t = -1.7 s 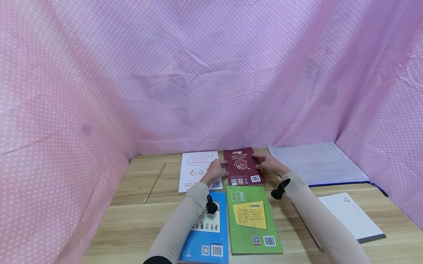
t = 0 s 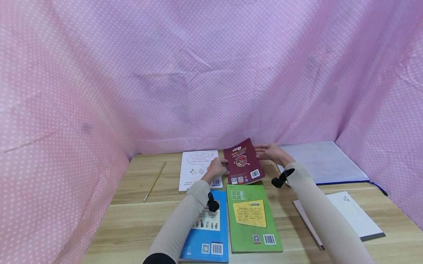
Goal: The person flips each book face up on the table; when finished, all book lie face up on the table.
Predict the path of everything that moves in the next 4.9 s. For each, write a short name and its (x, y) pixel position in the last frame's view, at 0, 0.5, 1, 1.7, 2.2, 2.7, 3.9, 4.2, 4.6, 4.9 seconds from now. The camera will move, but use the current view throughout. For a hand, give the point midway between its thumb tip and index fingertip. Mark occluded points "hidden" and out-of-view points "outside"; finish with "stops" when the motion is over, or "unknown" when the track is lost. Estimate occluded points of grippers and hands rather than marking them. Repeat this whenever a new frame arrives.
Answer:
dark red illustrated book: (242, 162) (244, 159) (245, 158) (242, 158) (240, 158) (239, 157) (229, 158) (227, 159) stops
left hand: (227, 168) (230, 168) (234, 169) (236, 166) (237, 164) (239, 153) (224, 146) (221, 147) stops
right hand: (255, 151) (254, 147) (251, 144) (244, 142) (240, 141) (240, 142) (228, 157) (227, 161) (228, 164) (229, 167)

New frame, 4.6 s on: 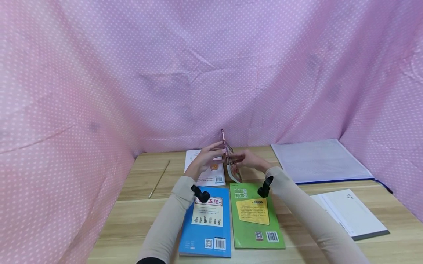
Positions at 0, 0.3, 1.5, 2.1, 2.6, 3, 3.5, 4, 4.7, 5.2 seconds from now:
dark red illustrated book: (229, 158) (229, 158) (227, 161) (227, 161) (232, 161) (236, 162) (239, 162) (241, 163) stops
left hand: (222, 147) (221, 147) (215, 152) (215, 154) (219, 155) (221, 156) (223, 157) (225, 159) (226, 161) (226, 162)
right hand: (230, 162) (231, 165) (231, 169) (232, 170) (238, 170) (242, 169) (247, 169) (250, 168) (254, 169) (254, 169)

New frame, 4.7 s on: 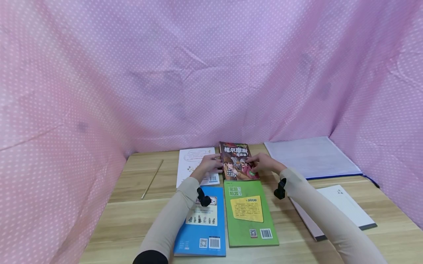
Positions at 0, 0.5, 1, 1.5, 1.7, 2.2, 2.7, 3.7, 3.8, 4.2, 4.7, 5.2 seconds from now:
left hand: (220, 160) (220, 161) (221, 161) (223, 162) (222, 164) (223, 164) (223, 164) (217, 160) (215, 160) (203, 159) (185, 161) (177, 167)
right hand: (247, 168) (248, 167) (248, 168) (248, 167) (249, 168) (248, 167) (248, 167) (245, 165) (243, 164) (234, 163) (223, 165) (215, 166)

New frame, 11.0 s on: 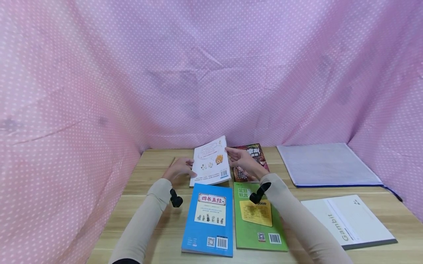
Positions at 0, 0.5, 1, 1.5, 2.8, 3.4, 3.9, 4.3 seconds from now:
left hand: (192, 169) (194, 170) (198, 169) (199, 169) (214, 159) (214, 155) (212, 153) (209, 150)
right hand: (227, 157) (226, 154) (227, 151) (227, 151) (221, 149) (219, 146) (216, 144) (212, 142)

